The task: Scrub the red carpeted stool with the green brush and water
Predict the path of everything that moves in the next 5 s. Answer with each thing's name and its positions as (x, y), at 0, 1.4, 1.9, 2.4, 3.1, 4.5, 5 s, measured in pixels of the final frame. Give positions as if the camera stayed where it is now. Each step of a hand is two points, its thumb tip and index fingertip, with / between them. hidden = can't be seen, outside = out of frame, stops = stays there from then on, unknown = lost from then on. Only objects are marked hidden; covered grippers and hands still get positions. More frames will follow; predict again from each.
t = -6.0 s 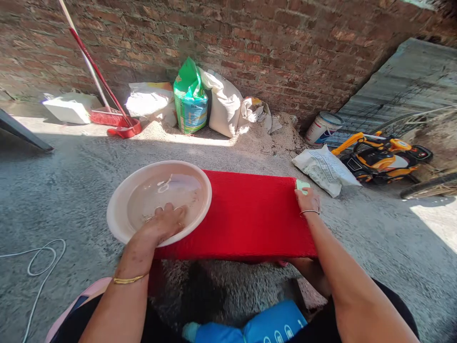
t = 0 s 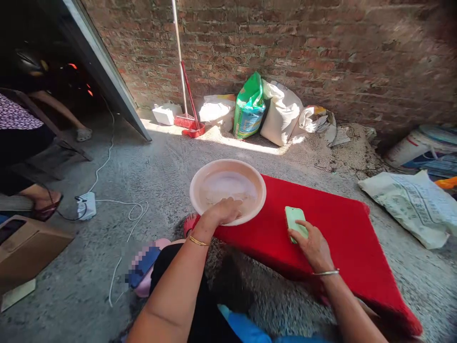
light green scrub brush: (296, 224) (396, 254) (272, 203) (386, 236) (266, 222) (288, 254) (329, 276)
right hand: (293, 227)/(297, 223) (378, 255)/(390, 257) (266, 210)/(271, 205) (372, 237)/(380, 238) (261, 230)/(265, 224) (284, 267)/(294, 267) (318, 285)/(330, 291)

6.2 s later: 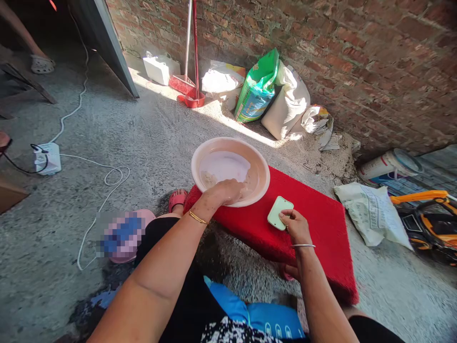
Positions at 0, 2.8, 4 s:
light green scrub brush: (280, 212) (387, 300) (345, 272)
right hand: (277, 211)/(280, 214) (388, 302)/(381, 299) (341, 273)/(340, 274)

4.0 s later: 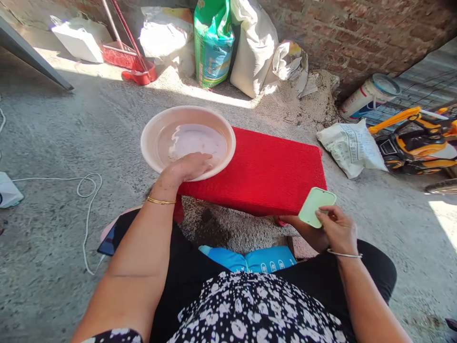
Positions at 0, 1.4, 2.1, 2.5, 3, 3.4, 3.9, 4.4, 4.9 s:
light green scrub brush: (317, 207) (263, 174) (247, 165) (240, 160) (335, 181) (245, 127) (270, 129) (316, 136) (225, 122)
right hand: (314, 209)/(314, 210) (266, 173)/(267, 173) (245, 173)/(251, 167) (236, 168)/(241, 162) (323, 181)/(328, 181) (242, 134)/(243, 131) (271, 134)/(270, 133) (309, 139)/(311, 140) (228, 125)/(227, 127)

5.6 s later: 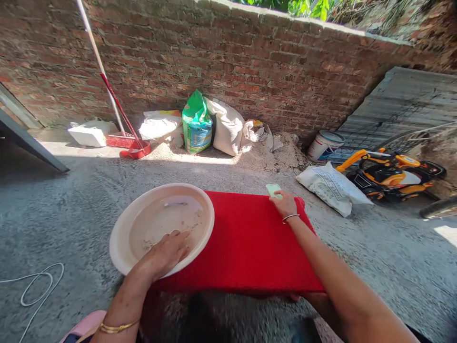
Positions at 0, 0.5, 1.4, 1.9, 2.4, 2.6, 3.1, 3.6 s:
light green scrub brush: (274, 191) (247, 200) (218, 214) (341, 240) (228, 225) (218, 231) (278, 231) (286, 251)
right hand: (270, 199)/(274, 195) (246, 209)/(248, 202) (215, 227)/(220, 219) (328, 239)/(336, 241) (222, 233)/(228, 229) (214, 231)/(216, 230) (277, 233)/(276, 230) (287, 252)/(290, 248)

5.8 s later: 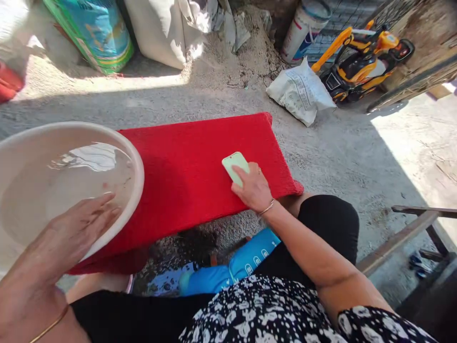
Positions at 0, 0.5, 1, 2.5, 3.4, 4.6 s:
light green scrub brush: (237, 169) (243, 154) (271, 141) (255, 111) (294, 130) (220, 173)
right hand: (235, 182)/(234, 167) (250, 165)/(249, 149) (268, 152)/(269, 141) (250, 121)/(252, 116) (281, 137)/(286, 132) (219, 182)/(221, 172)

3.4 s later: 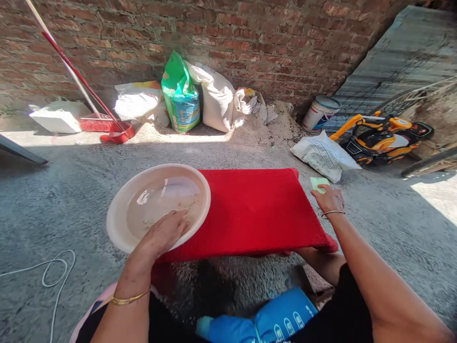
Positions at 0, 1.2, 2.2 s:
light green scrub brush: (320, 186) (256, 211) (266, 233)
right hand: (308, 189)/(312, 186) (254, 219)/(256, 211) (263, 249)/(265, 235)

